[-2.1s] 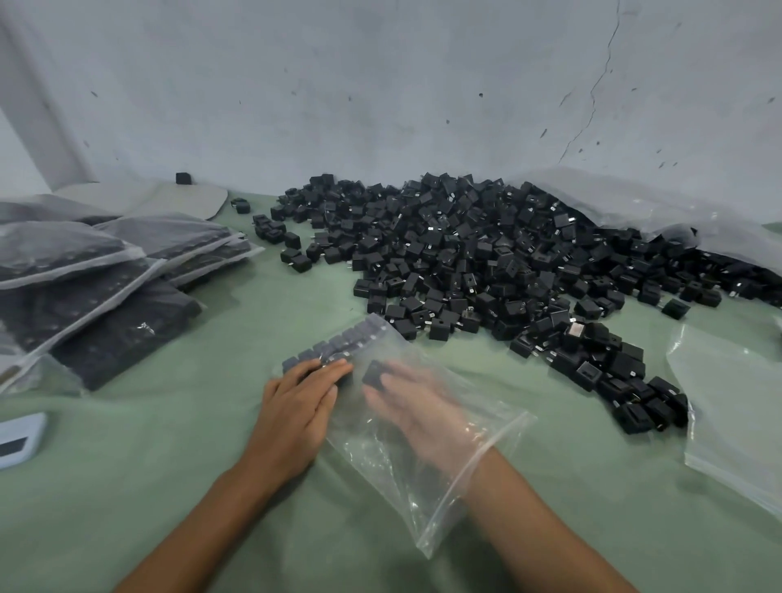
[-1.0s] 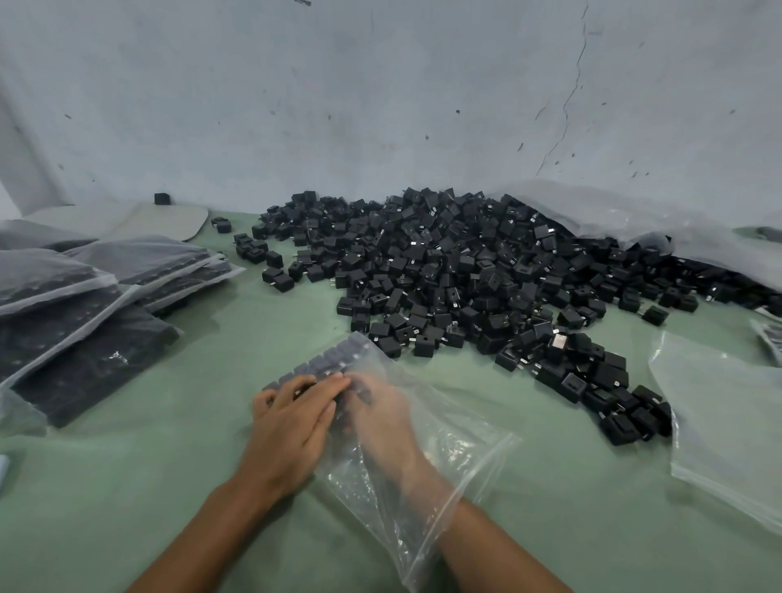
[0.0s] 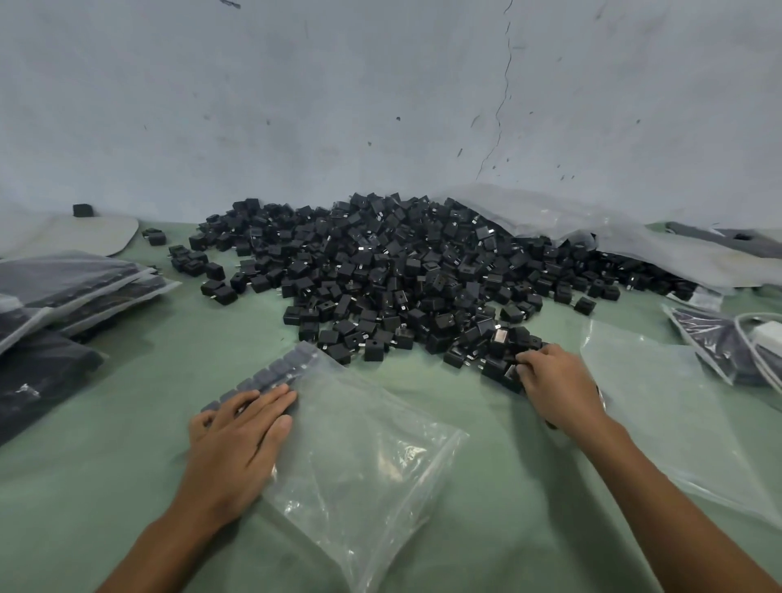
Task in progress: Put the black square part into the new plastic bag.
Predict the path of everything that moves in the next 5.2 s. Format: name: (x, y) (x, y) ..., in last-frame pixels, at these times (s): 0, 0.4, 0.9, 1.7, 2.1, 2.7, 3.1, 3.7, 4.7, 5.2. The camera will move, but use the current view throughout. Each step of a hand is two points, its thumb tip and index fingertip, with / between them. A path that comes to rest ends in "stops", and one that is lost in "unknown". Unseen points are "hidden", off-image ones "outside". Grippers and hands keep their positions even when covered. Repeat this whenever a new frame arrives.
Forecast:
black square plug adapter: (514, 377) (510, 385) (422, 517) (338, 403) (308, 394) (304, 388) hidden hidden hidden hidden
black square plug adapter: hidden hidden hidden hidden hidden hidden hidden hidden (455, 314) (481, 502)
left hand: (282, 417)/(292, 395) (283, 418)/(295, 395) (284, 417)/(295, 395) (278, 412)/(292, 390) (277, 411)/(290, 386) (278, 410)/(291, 387) (290, 397)/(301, 378) stops
right hand: (521, 366)/(517, 359) (503, 388)/(514, 371) (424, 521)/(413, 502) (318, 401)/(321, 382) (266, 399)/(275, 374) (315, 400)/(305, 377) (316, 398)/(307, 377) (391, 500)/(351, 481) (455, 313)/(452, 302) (488, 493)/(459, 489)

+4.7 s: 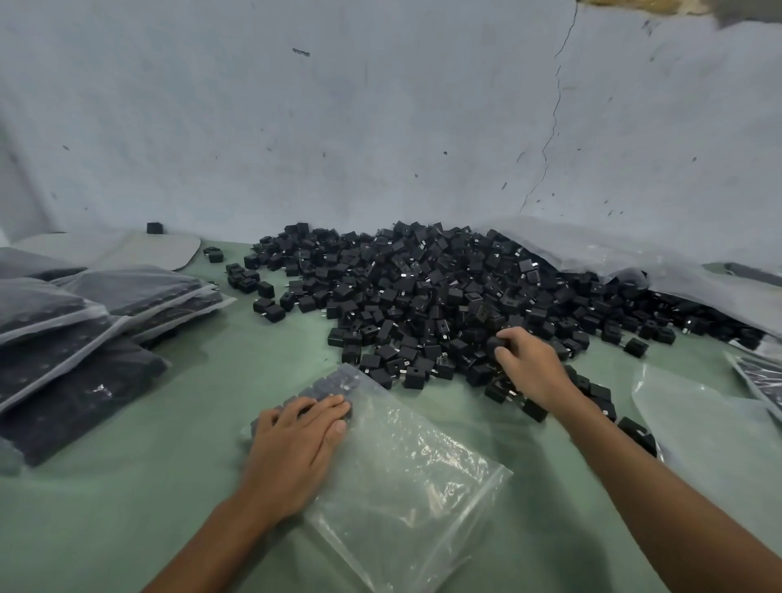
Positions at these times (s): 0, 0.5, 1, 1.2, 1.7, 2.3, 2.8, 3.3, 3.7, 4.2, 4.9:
clear plastic zip bag: (385, 472) (381, 482) (380, 478) (379, 477) (380, 482) (383, 478) (371, 489) (369, 489) (377, 493) (378, 489) (370, 502)
black square plug adapter: (499, 347) (528, 550) (368, 453) (366, 420) (358, 411) (350, 401) (349, 417) hidden hidden hidden hidden
black square plug adapter: (414, 380) (414, 380) (414, 380) (414, 380) (414, 380) (414, 380) (414, 380) (414, 380) (414, 380) (423, 379) (427, 545)
right hand: (499, 347)/(496, 334) (534, 541)/(505, 533) (368, 472)/(360, 450) (371, 439)/(364, 426) unknown

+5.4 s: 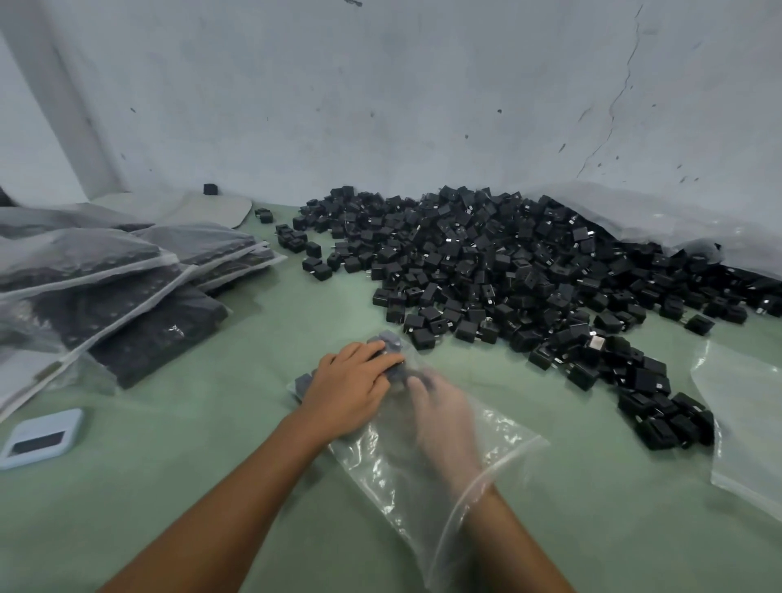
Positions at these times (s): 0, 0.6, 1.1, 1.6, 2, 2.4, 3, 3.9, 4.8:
clear plastic zip bag: (418, 445) (419, 447) (419, 444) (419, 444) (420, 446) (417, 443) (414, 437) (403, 379) (425, 434)
black square plug adapter: (419, 380) (413, 393) (419, 372) (417, 369) (417, 369) (409, 361) (408, 357) hidden hidden
black square plug adapter: hidden hidden hidden hidden hidden hidden hidden (441, 290) (488, 316)
left hand: (384, 370)/(400, 351) (383, 371)/(401, 352) (384, 370)/(400, 350) (383, 370)/(401, 349) (383, 370)/(400, 351) (384, 371)/(400, 352) (384, 370)/(400, 348) (352, 393)/(356, 331) (376, 363)/(369, 339)
right hand: (415, 377)/(408, 373) (407, 410)/(407, 383) (414, 407)/(419, 359) (417, 405)/(410, 372) (390, 430)/(393, 380) (425, 387)/(422, 373) (406, 385)/(402, 381) (442, 289)/(437, 286) (488, 330)/(478, 306)

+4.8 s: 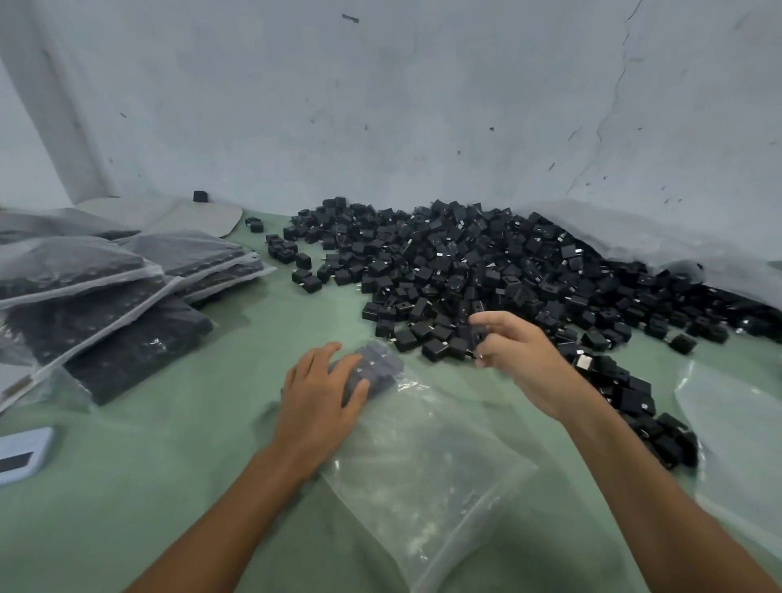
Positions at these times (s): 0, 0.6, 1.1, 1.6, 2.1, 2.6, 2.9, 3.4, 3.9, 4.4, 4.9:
clear plastic zip bag: (413, 455) (400, 453) (399, 451) (408, 457) (417, 430) (414, 430) (413, 430) (417, 433) (415, 438) (413, 440) (404, 439)
black square plug adapter: (478, 335) (489, 515) (401, 472) (329, 437) (342, 412) (342, 417) (339, 418) stops
black square plug adapter: (529, 377) (529, 377) (529, 377) (529, 377) (529, 377) (529, 377) (529, 377) (529, 377) (529, 380) (547, 401) (481, 503)
left hand: (364, 381)/(357, 355) (450, 511)/(450, 495) (462, 505)/(468, 467) (299, 410)/(301, 386) (326, 391)/(322, 368) (329, 394)/(321, 370) (337, 397)/(322, 371) stops
right hand: (477, 349)/(468, 325) (500, 517)/(482, 503) unknown

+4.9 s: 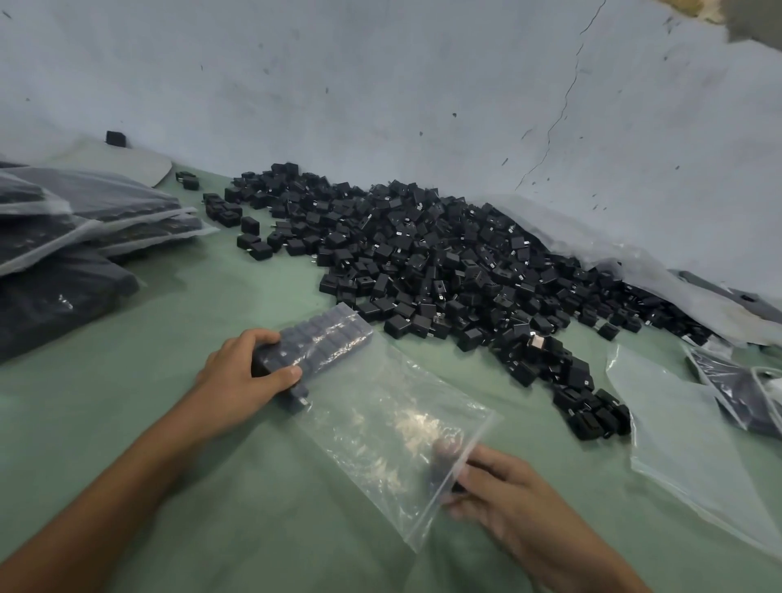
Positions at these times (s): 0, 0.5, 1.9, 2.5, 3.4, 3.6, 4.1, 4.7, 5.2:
black square plug adapter: (453, 474) (324, 386) (311, 391) (311, 391) (311, 391) (311, 391) hidden hidden hidden
black square plug adapter: hidden hidden hidden (529, 344) (422, 462) (377, 407) (336, 378) (326, 382) hidden
left hand: (298, 369)/(278, 338) (299, 368)/(281, 335) (307, 367)/(317, 371) (301, 372)/(315, 373) (305, 370)/(316, 370) (304, 372)/(317, 370) (306, 371)/(319, 368) (303, 365)/(328, 364) (317, 369)/(332, 371)
right hand: (456, 482)/(434, 463) (335, 391)/(323, 373) (432, 461)/(418, 459) (523, 333)/(540, 345) (427, 455)/(416, 449) (377, 418)/(363, 408) (330, 386)/(333, 368) (338, 390)/(334, 372) (502, 476)/(489, 495)

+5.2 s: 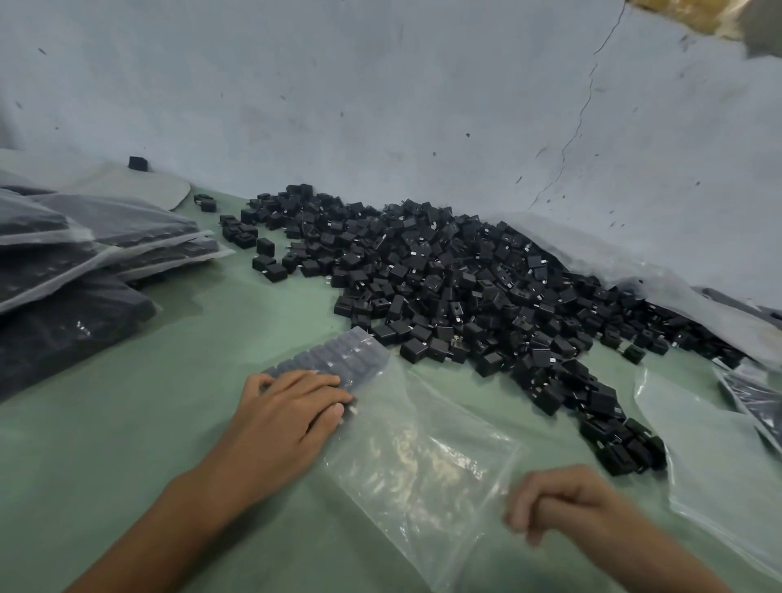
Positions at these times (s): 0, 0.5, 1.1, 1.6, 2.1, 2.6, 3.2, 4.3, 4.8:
clear plastic zip bag: (397, 440) (394, 439) (394, 447) (394, 437) (399, 445) (380, 447) (366, 453) (358, 451) (368, 454)
black square plug adapter: (413, 350) (412, 346) (563, 482) (404, 421) (367, 393) (350, 396) (346, 400) hidden hidden
black square plug adapter: hidden hidden hidden hidden hidden hidden hidden (378, 333) (476, 354)
left hand: (334, 400)/(348, 400) (338, 401)/(350, 399) (338, 401)/(350, 400) (338, 403)/(348, 401) (340, 403)/(347, 401) (325, 404)/(347, 380) (318, 412)/(351, 392) stops
right hand: (531, 519)/(520, 543) (422, 356)/(406, 329) (571, 492)/(544, 471) (408, 441)/(391, 429) (361, 397)/(352, 385) (350, 408)/(348, 387) (358, 425)/(357, 372) (366, 345)/(370, 320) (484, 361)/(467, 349)

